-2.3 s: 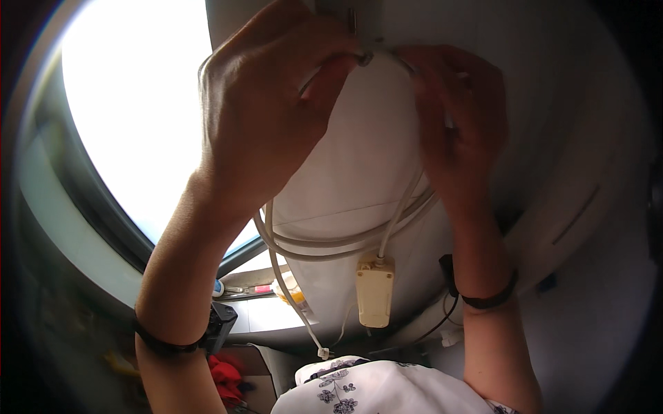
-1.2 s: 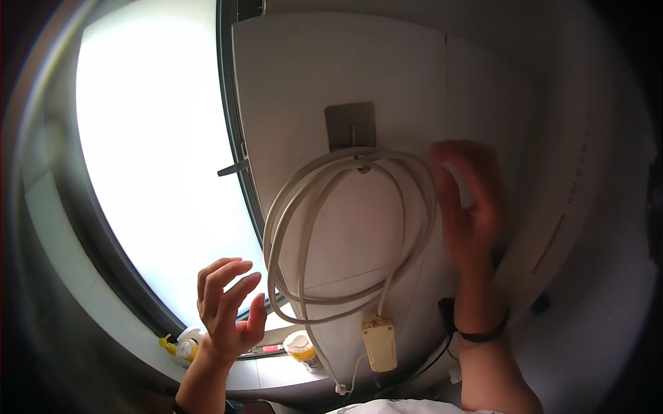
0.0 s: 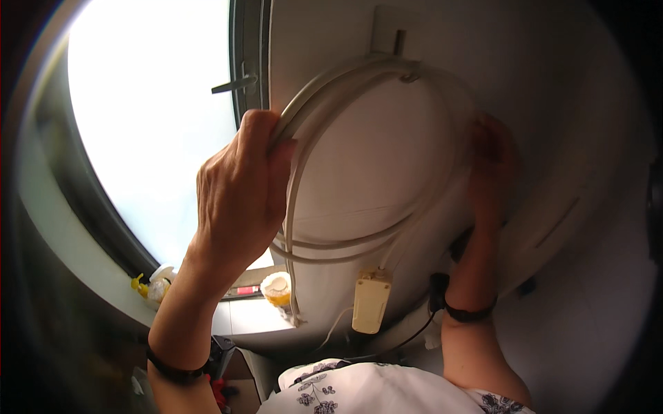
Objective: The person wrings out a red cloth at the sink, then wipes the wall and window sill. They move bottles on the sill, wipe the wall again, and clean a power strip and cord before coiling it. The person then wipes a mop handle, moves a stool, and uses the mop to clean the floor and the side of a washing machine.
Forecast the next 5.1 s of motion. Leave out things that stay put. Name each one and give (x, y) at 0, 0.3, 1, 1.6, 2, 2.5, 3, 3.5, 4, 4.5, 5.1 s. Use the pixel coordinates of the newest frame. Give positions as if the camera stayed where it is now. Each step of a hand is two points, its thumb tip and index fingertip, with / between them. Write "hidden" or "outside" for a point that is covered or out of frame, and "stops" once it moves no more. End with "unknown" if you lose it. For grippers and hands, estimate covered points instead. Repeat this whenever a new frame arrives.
white coiled power cord with beige power strip: (375, 162) (371, 151) (375, 167) (369, 162) (347, 157) (344, 193) stops
red cloth: (218, 393) (218, 393) (218, 393) (218, 393) (218, 393) (218, 393) (218, 393) (218, 393) (218, 393) (218, 393) (172, 390)
metal scraper with dark handle: hidden hidden hidden hidden hidden hidden (223, 393) (223, 393) (223, 393) (224, 392) (222, 407)
left hand: (285, 143)/(279, 134) (298, 135)/(285, 130) (301, 221)/(282, 178) (312, 230)/(288, 201) (322, 245)/(270, 198) (230, 295)/(201, 272) (219, 352)/(209, 345) (291, 351)/(279, 351) (285, 359)/(280, 360) (279, 386)/(281, 384) outside/(205, 413)
right hand: (476, 129)/(478, 120) (465, 175)/(466, 171) (403, 223)/(449, 192) (395, 226)/(414, 208) (437, 237)/(476, 211) (238, 277)/(217, 274) (183, 230)/(153, 249) (196, 303)/(199, 303) (217, 334)/(217, 329) (238, 391)/(237, 383) (246, 401)/(243, 392)

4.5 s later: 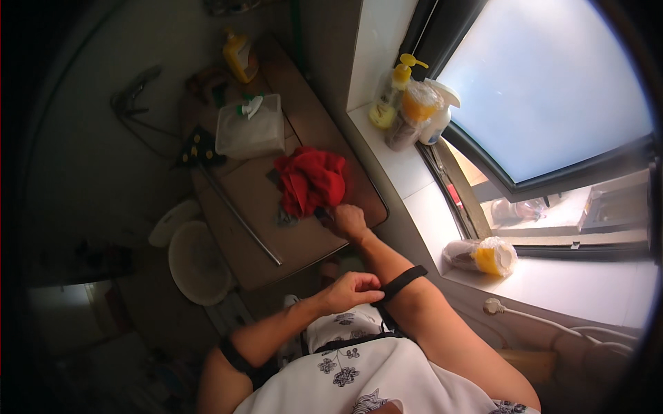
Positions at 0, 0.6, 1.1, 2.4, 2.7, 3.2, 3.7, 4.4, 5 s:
red cloth: (311, 182) (308, 188) (318, 189) (316, 234) (306, 268) (240, 253) (242, 252) (254, 249) (226, 173)
metal scraper with dark handle: (323, 214) (307, 227) (404, 210) (424, 188) stops
mop with green triangular head and metal handle: (197, 152) (197, 152) (197, 152) (197, 152) (197, 152) (197, 152) (197, 153) (196, 154) (145, 121)
left hand: (381, 297)/(382, 295) (279, 207)/(277, 198) (305, 193)/(293, 174) (334, 246)/(339, 223) (321, 289)/(332, 274) (243, 259)/(229, 245) (248, 250)/(235, 238) (256, 265)/(261, 242) (227, 170)/(223, 153)
right hand: (324, 221)/(333, 215) (324, 242)/(332, 233) (418, 260)/(428, 247) (383, 231)/(385, 211) (373, 227)/(371, 208) (297, 246)/(291, 237) (273, 257)/(266, 237) (288, 219)/(289, 209) (261, 257)/(264, 248)

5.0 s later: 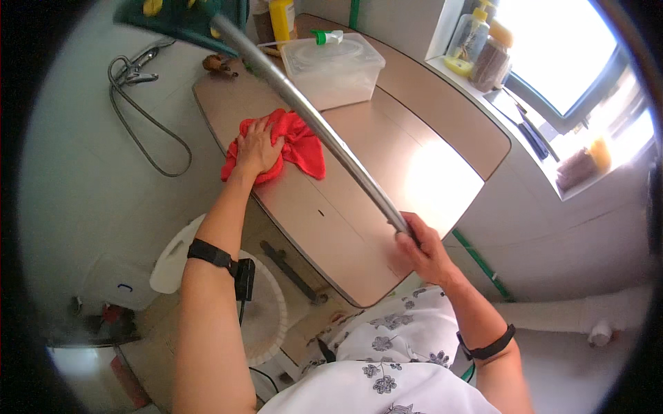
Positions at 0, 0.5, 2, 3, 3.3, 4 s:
red cloth: (278, 147) (360, 231) (364, 169) (400, 229) stops
mop with green triangular head and metal handle: (192, 16) (472, 48) (421, 262) (422, 273) (433, 299) (430, 319)
left hand: (282, 140)/(271, 121) (374, 250)/(382, 219) (388, 165)/(387, 136) (405, 297)/(419, 286) (414, 324)/(424, 314) (398, 253)/(390, 257)
right hand: (395, 231)/(393, 216) (463, 278)/(459, 263) (417, 343)/(410, 353) (424, 392)/(423, 393) (420, 397)/(417, 400) (401, 405)/(397, 409)

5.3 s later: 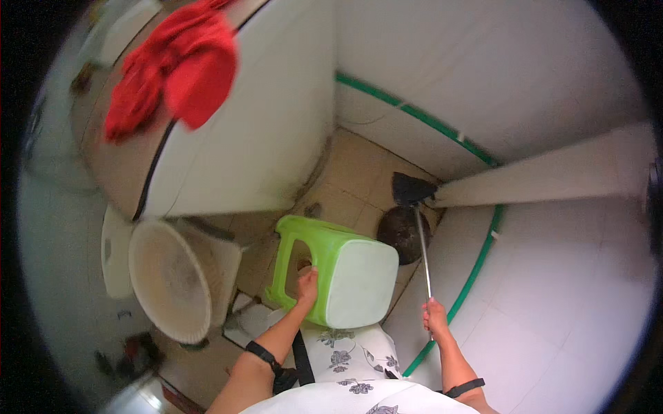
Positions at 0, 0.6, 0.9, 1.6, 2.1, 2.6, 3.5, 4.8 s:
red cloth: (176, 67) (176, 67) (176, 67) (176, 67) (176, 67) hidden hidden outside
mop with green triangular head and metal handle: (411, 189) (380, 186) (373, 185) (349, 173) (363, 159) (396, 200) (353, 170) (316, 109)
green and white plastic stool: (337, 274) (324, 286) (323, 299) (301, 340) (268, 360) (262, 371) (231, 361) (230, 346)
left hand: (314, 268)/(319, 274) (312, 278)/(315, 286) (298, 291)/(306, 298) (311, 334)/(304, 338) (273, 353)/(268, 358) (263, 360)/(258, 361) (215, 348)/(214, 347) outside
right hand: (431, 300)/(423, 310) (437, 252)/(438, 265) (433, 241)/(435, 254) (420, 216)/(424, 231) (431, 202)/(437, 216) (428, 224)/(434, 237) (408, 240)/(412, 253) (386, 233)/(384, 255)

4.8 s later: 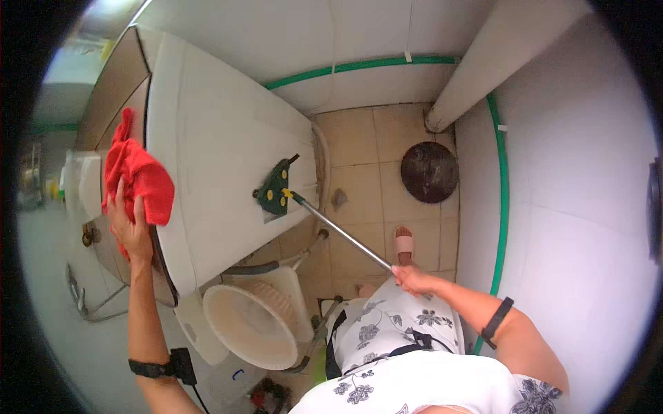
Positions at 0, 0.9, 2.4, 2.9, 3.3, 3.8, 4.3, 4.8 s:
red cloth: (137, 178) (138, 172) (152, 176) (153, 174) (144, 185) (144, 191) (131, 203) (131, 194)
mop with green triangular head and metal handle: (277, 189) (300, 141) (237, 331) (251, 323) (235, 323) (234, 305) (272, 265) (286, 169)
left hand: (142, 190)/(126, 170) (126, 203)/(115, 180) (151, 165)/(130, 149) (149, 145)/(129, 132) (142, 164)/(124, 151) (146, 185)/(129, 171) (135, 200)/(120, 186) (132, 208)/(118, 190)
right hand: (393, 262)/(400, 278) (362, 215)/(367, 239) (363, 306)/(367, 298) (308, 315)/(306, 311) (324, 318)/(331, 318) (338, 321)/(343, 334) (420, 345)/(419, 346) (405, 240)/(410, 255)

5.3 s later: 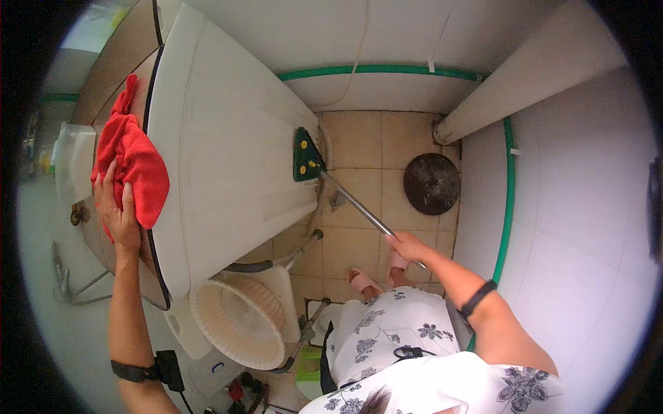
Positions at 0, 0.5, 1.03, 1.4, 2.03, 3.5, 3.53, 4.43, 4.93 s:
red cloth: (131, 166) (130, 165) (129, 162) (127, 162) (126, 159) (134, 150) (133, 150) (137, 147) hidden
mop with green triangular head and metal handle: (307, 157) (309, 147) (291, 140) (303, 145) (319, 167) (268, 151) (261, 160) (240, 137) (215, 106)
left hand: (123, 185)/(114, 161) (121, 183)/(111, 160) (120, 182)/(111, 159) (119, 181)/(111, 158) (118, 178)/(110, 155) (129, 168)/(118, 145) (129, 167)/(119, 144) (137, 161)/(124, 138) unknown
right hand: (384, 237)/(393, 246) (375, 212)/(387, 227) (386, 251)/(395, 249) (382, 252)/(389, 253) (364, 248)/(370, 252) (410, 293)/(413, 287) (418, 307)/(420, 301) (411, 301)/(416, 296) (417, 303)/(420, 294)

